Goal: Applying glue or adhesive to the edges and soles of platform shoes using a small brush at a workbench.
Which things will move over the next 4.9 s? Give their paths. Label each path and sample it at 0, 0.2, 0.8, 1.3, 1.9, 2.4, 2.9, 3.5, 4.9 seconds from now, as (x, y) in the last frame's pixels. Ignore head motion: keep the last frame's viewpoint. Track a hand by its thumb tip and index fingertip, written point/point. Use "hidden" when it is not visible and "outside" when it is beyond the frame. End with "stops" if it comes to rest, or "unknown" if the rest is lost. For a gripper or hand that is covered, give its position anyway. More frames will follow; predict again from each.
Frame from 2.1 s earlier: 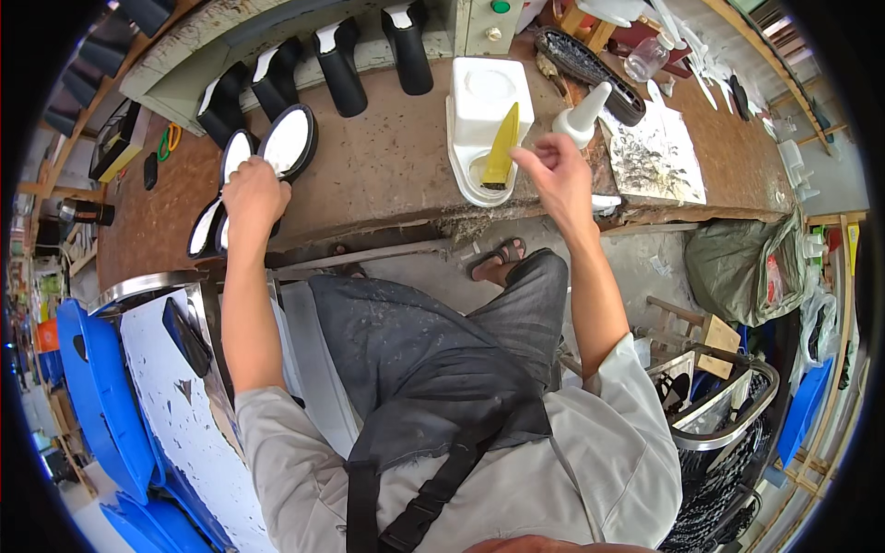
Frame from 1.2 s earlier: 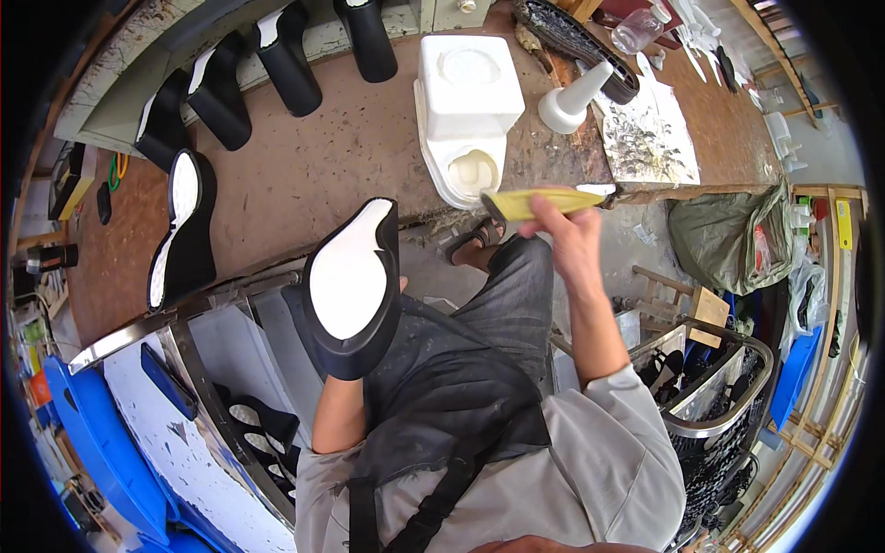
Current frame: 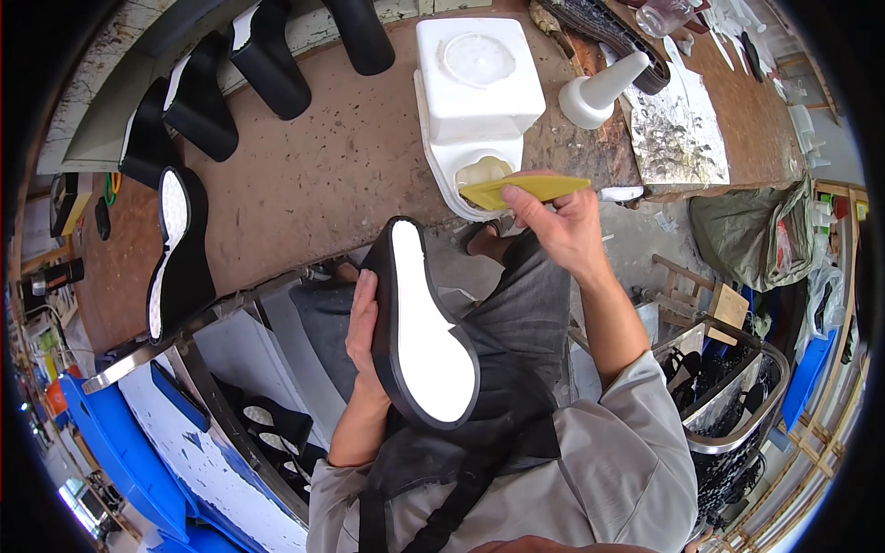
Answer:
yellow glue brush: (526, 191) (545, 188) (574, 428) (574, 537) outside outside outside outside outside
black wedge sole with white insole: (422, 325) (418, 329) (433, 392) (437, 419) (431, 460) (433, 465) (440, 457) (461, 485) (421, 434)
left hand: (412, 316)/(371, 297) (412, 322)/(365, 311) (418, 371)/(385, 362) (404, 418)/(359, 397) (413, 421)/(370, 488) (426, 434)/(369, 465) (434, 436)/(398, 412) (480, 484)/(485, 427) (434, 489)/(432, 432)
right hand: (511, 193)/(507, 190) (540, 182)/(532, 185) (551, 420)/(552, 392) (553, 520)/(561, 519) (531, 546)/(533, 548) outside outside outside outside

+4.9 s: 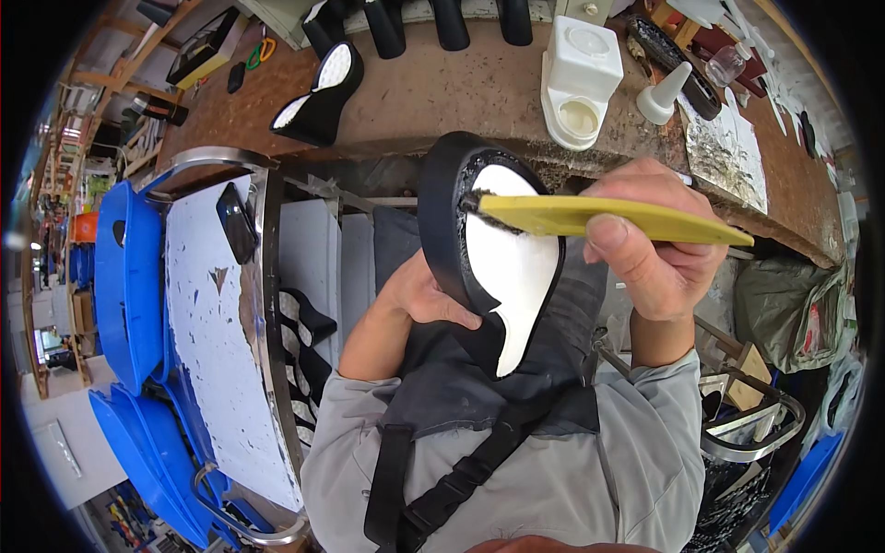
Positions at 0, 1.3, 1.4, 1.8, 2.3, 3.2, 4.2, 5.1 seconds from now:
yellow glue brush: (608, 218) (622, 331) (601, 307) (612, 360) (679, 329) (558, 219) (669, 154) (611, 139)
black wedge sole with white insole: (492, 249) (452, 196) (439, 190) (417, 183) (435, 186) (482, 143) hidden hidden
left hand: (474, 336)/(504, 249) (470, 268)/(435, 160) (458, 258)/(418, 153) (378, 224)/(398, 131) (393, 204)/(432, 116) (449, 122)/(485, 117) unknown
right hand: (597, 222)/(594, 191) (597, 345)/(600, 313) (614, 333)/(614, 305) (624, 385)/(612, 357) (688, 368)/(684, 315) (542, 195)/(533, 199) (655, 129)/(635, 122) (626, 124)/(606, 122)

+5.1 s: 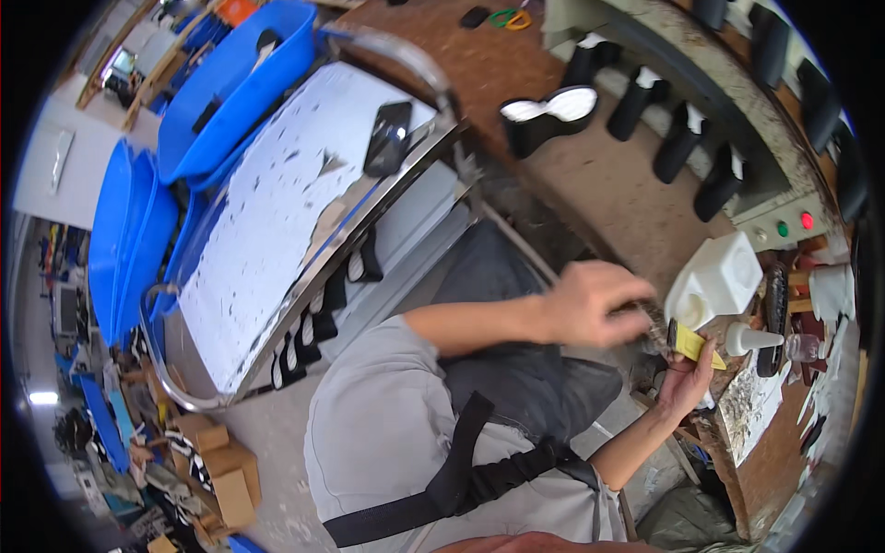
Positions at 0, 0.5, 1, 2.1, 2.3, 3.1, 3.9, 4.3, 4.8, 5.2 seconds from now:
yellow glue brush: (696, 346) (663, 345) (693, 362) (692, 337) (697, 343) (710, 400) (662, 447) (642, 468) (622, 496) (630, 500)
black wedge sole with white insole: (548, 119) (548, 119) (518, 100) (566, 298) (586, 315) (597, 359) (619, 361) (613, 377) (595, 398) (583, 416)
left hand: (639, 323)/(647, 288) (525, 203)/(516, 183) (512, 116)/(516, 102) (575, 307)/(588, 270) (584, 309)/(600, 269) (585, 356)/(600, 336) (616, 343)/(623, 328) (614, 358)/(635, 327) (607, 380)/(640, 345) (597, 409)/(635, 382)
right hand: (713, 346)/(703, 331) (672, 346)/(665, 328) (700, 362)/(695, 348) (689, 331)/(688, 328) (698, 338)/(693, 336) (703, 393)/(714, 384) (649, 444)/(667, 432) (629, 467)/(649, 453) (607, 492)/(628, 480) (624, 507)/(633, 488)

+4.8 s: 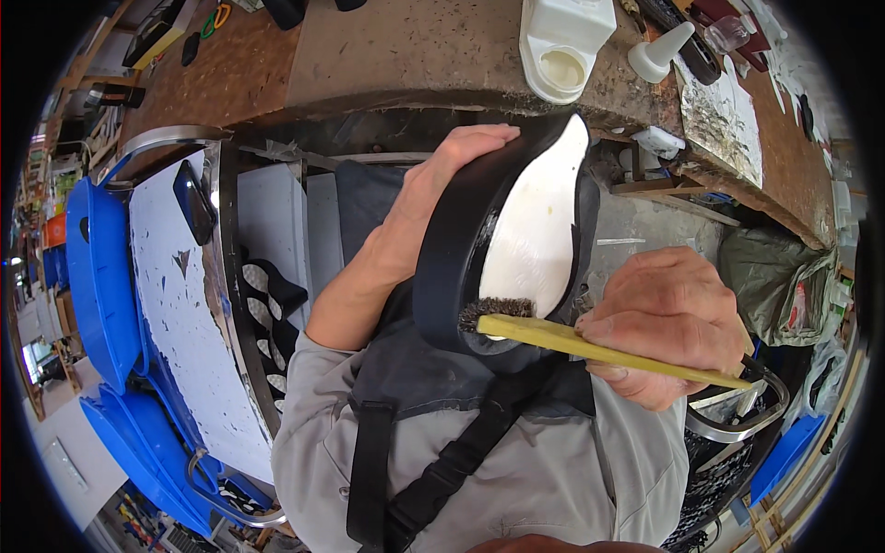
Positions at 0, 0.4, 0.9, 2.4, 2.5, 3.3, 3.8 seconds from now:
yellow glue brush: (608, 351) (627, 348) (616, 373) (595, 94) (593, 84) (649, 234) (660, 219)
black wedge sole with white insole: (501, 238) (508, 267) (487, 230) (479, 138) (480, 140) (492, 168) (445, 129)
left hand: (504, 206)/(499, 139) (523, 245)/(543, 181) (515, 235)/(529, 166) (460, 175)/(487, 149) (461, 182)/(489, 159) (470, 241)/(497, 192) (447, 195)/(458, 161)
right hand: (586, 355)/(594, 324) (624, 365)/(617, 328) (636, 374)/(623, 347) (609, 79)/(601, 70) (597, 79)/(592, 66) (632, 265)/(632, 216) (655, 248)/(657, 218)

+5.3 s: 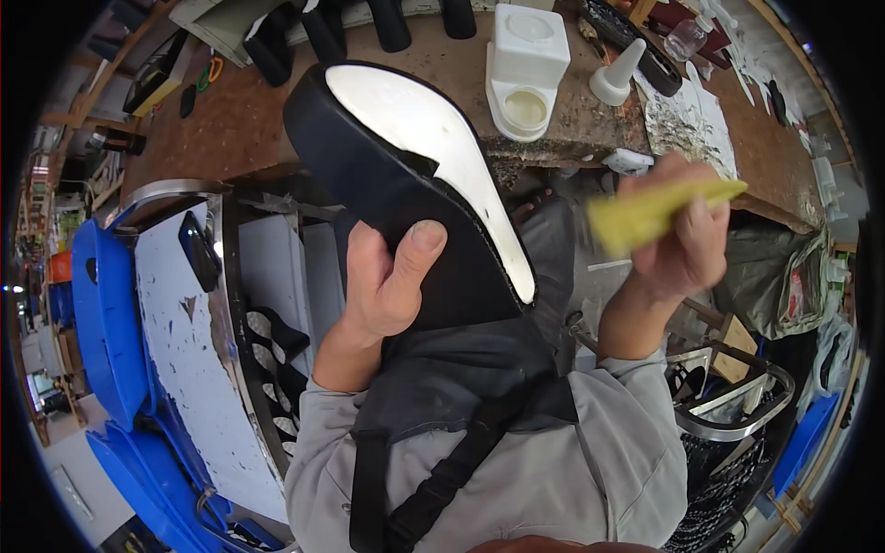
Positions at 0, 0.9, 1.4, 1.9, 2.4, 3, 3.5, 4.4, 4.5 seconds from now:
yellow glue brush: (664, 210) (463, 215) (584, 179) (672, 116) (617, 136) (519, 181) (483, 177) (521, 164) (532, 135)
black wedge sole with white insole: (412, 191) (403, 139) hidden hidden hidden hidden hidden hidden hidden
black wedge sole with white insole: hidden hidden hidden hidden hidden (287, 331) (292, 343) (324, 97) (319, 94)
left hand: (431, 234)/(438, 197) (405, 154)/(404, 130) unknown
right hand: (663, 223)/(638, 197) (439, 194)/(445, 212) (567, 158)/(546, 159) (663, 88)/(642, 86) (609, 103)/(594, 101) (522, 147)/(507, 156) (480, 150)/(469, 162) (522, 152)/(507, 148) (532, 130)/(520, 120)

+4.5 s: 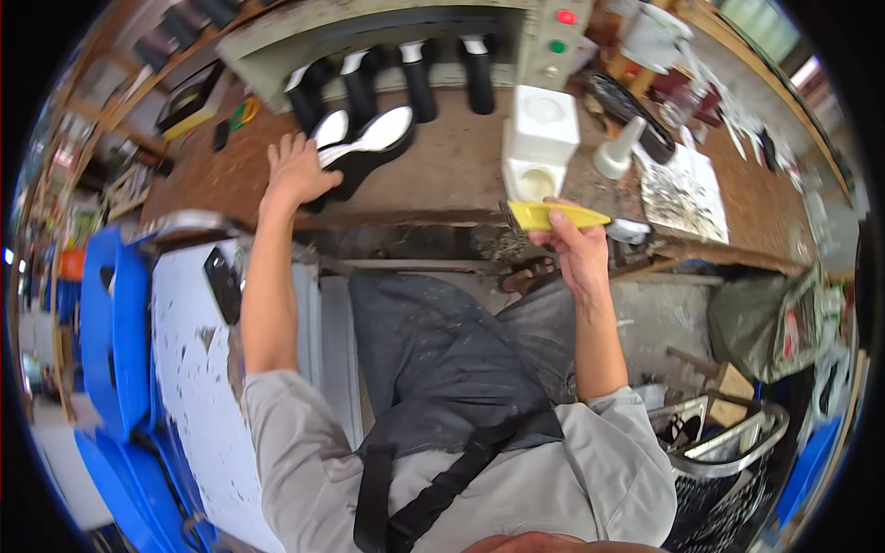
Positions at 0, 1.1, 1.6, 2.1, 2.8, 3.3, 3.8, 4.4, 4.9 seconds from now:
yellow glue brush: (556, 216) (566, 204) (589, 213) (590, 239) (571, 335) (563, 380) (565, 407) (578, 348) (565, 405)
black wedge sole with white insole: (365, 152) (440, 273) (475, 276) (477, 313) (473, 306) (477, 321) (483, 341) (480, 331) (483, 349)
black wedge sole with white insole: (326, 138) (317, 162) stops
left hand: (332, 172)/(308, 138) (452, 257)/(444, 249) (473, 273)/(443, 251) (461, 321)/(443, 296) (468, 298)/(421, 264) (474, 305)/(442, 275) (485, 318)/(470, 271) (480, 310)/(461, 262) (493, 329)/(490, 274)
right hand: (557, 212)/(546, 201) (558, 202)/(558, 198) (586, 206)/(579, 203) (577, 237)/(579, 219) (551, 343)/(553, 322) (544, 386)/(546, 362) (549, 423)/(553, 388) (570, 355)/(569, 329) (549, 421)/(551, 389)

